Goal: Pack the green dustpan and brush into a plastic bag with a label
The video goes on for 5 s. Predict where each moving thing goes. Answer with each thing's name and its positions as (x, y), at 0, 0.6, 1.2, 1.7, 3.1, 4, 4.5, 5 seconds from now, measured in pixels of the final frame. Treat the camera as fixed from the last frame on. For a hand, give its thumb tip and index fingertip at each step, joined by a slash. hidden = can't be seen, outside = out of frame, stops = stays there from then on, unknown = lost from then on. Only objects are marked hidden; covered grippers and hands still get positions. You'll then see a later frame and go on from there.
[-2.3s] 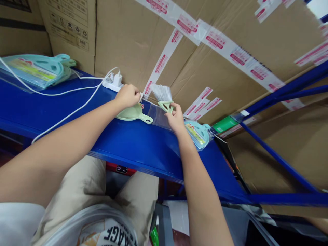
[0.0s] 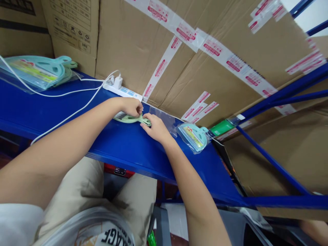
green hand brush with white bristles: (130, 118) (130, 118) (131, 119) (146, 106) (141, 105) (149, 97) (151, 101) (153, 102)
green dustpan: (128, 120) (128, 120) (127, 122) (145, 107) (140, 104) (148, 97) (151, 101) (153, 103)
clear plastic bag: (166, 122) (166, 122) (166, 122) (166, 122) (161, 120) (160, 108) stops
left hand: (135, 117)/(139, 118) (138, 119)/(138, 120) (139, 121)/(139, 122) (147, 102)/(148, 99) (137, 99)/(135, 98) (143, 89)/(144, 91) (145, 94)/(146, 94) (143, 92)/(143, 96)
right hand: (141, 124)/(140, 121) (141, 125)/(140, 125) (139, 119)/(145, 119) (150, 113)/(157, 113) (171, 119)/(173, 115) (170, 109)/(178, 108) (166, 108)/(169, 110) (169, 107)/(169, 111)

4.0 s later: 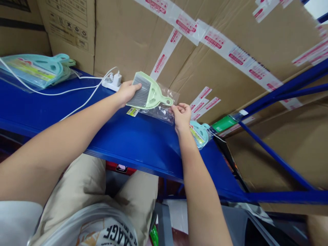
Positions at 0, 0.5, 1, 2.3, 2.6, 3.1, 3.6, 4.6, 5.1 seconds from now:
green hand brush with white bristles: (148, 94) (152, 99) (154, 100) (155, 104) (159, 107) (164, 118) stops
green dustpan: (147, 93) (151, 98) (153, 100) (154, 103) (157, 106) (162, 118) stops
clear plastic bag: (160, 105) (162, 106) (160, 106) (148, 103) (152, 106) (158, 118) stops
yellow and white paper label: (133, 111) (133, 111) (133, 111) (133, 111) (133, 111) (136, 110) (136, 111) (141, 110) (141, 111)
left hand: (142, 86)/(143, 88) (145, 91)/(145, 91) (142, 89)/(143, 93) (133, 92)/(136, 91) (136, 97)/(137, 93) (138, 111)/(134, 103) (137, 114)/(137, 105) (140, 114)/(138, 103) (142, 114)/(139, 103)
right hand: (171, 106)/(178, 104) (167, 105)/(170, 107) (170, 103)/(169, 108) (169, 112)/(173, 107) (174, 112)/(177, 106) (177, 116)/(177, 110) (174, 119)/(173, 120) (172, 118)/(171, 118) (172, 118)/(170, 118)

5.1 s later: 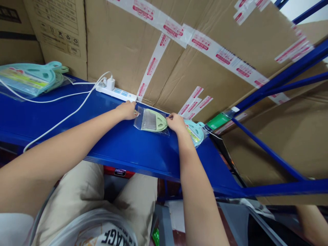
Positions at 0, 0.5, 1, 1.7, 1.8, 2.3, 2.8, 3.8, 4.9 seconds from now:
clear plastic bag: (151, 121) (152, 123) (152, 123) (152, 123) (152, 123) (152, 123) (152, 123) (152, 123) (142, 121)
yellow and white paper label: (135, 113) (111, 109) (149, 109) (152, 106) (153, 105) (151, 116) (151, 108) (152, 112) (134, 115)
left hand: (137, 117)/(134, 106) (135, 109)/(130, 97) (146, 116)/(152, 101) (140, 110)/(140, 104) (139, 108)/(140, 102) (151, 104)/(150, 105) (146, 115)/(147, 108) (155, 110)/(155, 103) (140, 116)/(141, 110)
right hand: (167, 119)/(165, 119) (168, 115)/(167, 115) (147, 111)/(148, 103) (159, 109)/(158, 107) (161, 107)/(161, 106) (160, 110)/(159, 109) (156, 110)/(154, 109) (161, 108)/(161, 106) (148, 117)/(148, 112)

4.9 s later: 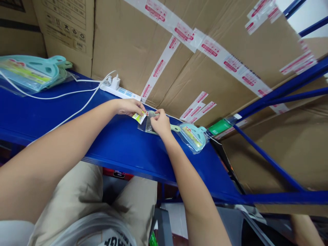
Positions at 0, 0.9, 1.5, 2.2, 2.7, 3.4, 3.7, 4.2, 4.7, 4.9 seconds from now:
clear plastic bag: (149, 124) (148, 128) (150, 128) (151, 128) (151, 128) (154, 127) stops
yellow and white paper label: (139, 116) (147, 123) (145, 124) (147, 122) (150, 125) (152, 126) stops
left hand: (144, 118)/(146, 112) (148, 121)/(152, 115) (148, 121)/(146, 109) (146, 118)/(147, 108) (148, 123)/(148, 112) (147, 121)/(149, 112) (148, 120)/(150, 113) stops
right hand: (152, 119)/(153, 114) (150, 119)/(153, 117) (151, 119)/(153, 116) (150, 119)/(153, 116) (151, 119)/(153, 116) (169, 122)/(171, 122) (168, 122)/(168, 122) (167, 122)/(167, 122) (167, 122)/(164, 123) (166, 122)/(164, 123)

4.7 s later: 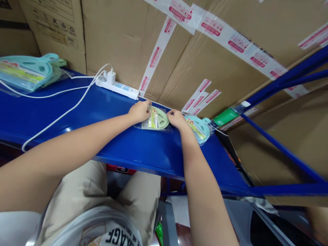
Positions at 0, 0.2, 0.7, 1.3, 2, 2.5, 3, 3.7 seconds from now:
green dustpan: (155, 119) (155, 119) (155, 118) (155, 118) (154, 118) (155, 117) (154, 117) (159, 114)
clear plastic bag: (153, 120) (153, 120) (153, 120) (153, 119) (153, 118) (152, 118) (151, 117) (154, 113)
yellow and white paper label: (153, 119) (153, 119) (152, 119) (152, 119) (152, 118) (152, 118) (151, 117) (157, 113)
left hand: (148, 114)/(151, 107) (149, 114)/(150, 108) (149, 116)/(153, 111) (152, 117)/(156, 108) (146, 115)/(151, 107) (146, 122)/(151, 109) (139, 118)/(144, 105) (138, 101)/(134, 98)
right hand: (166, 115)/(164, 117) (166, 115)/(164, 116) (165, 114)/(164, 116) (165, 114)/(163, 117) (165, 115)/(164, 117) (165, 115)/(163, 117) (170, 121)/(170, 120) (177, 117)/(177, 112)

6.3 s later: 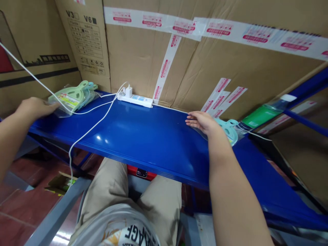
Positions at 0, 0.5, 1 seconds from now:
right hand: (187, 116)/(188, 113) (185, 114)/(185, 114) (196, 113)/(193, 115)

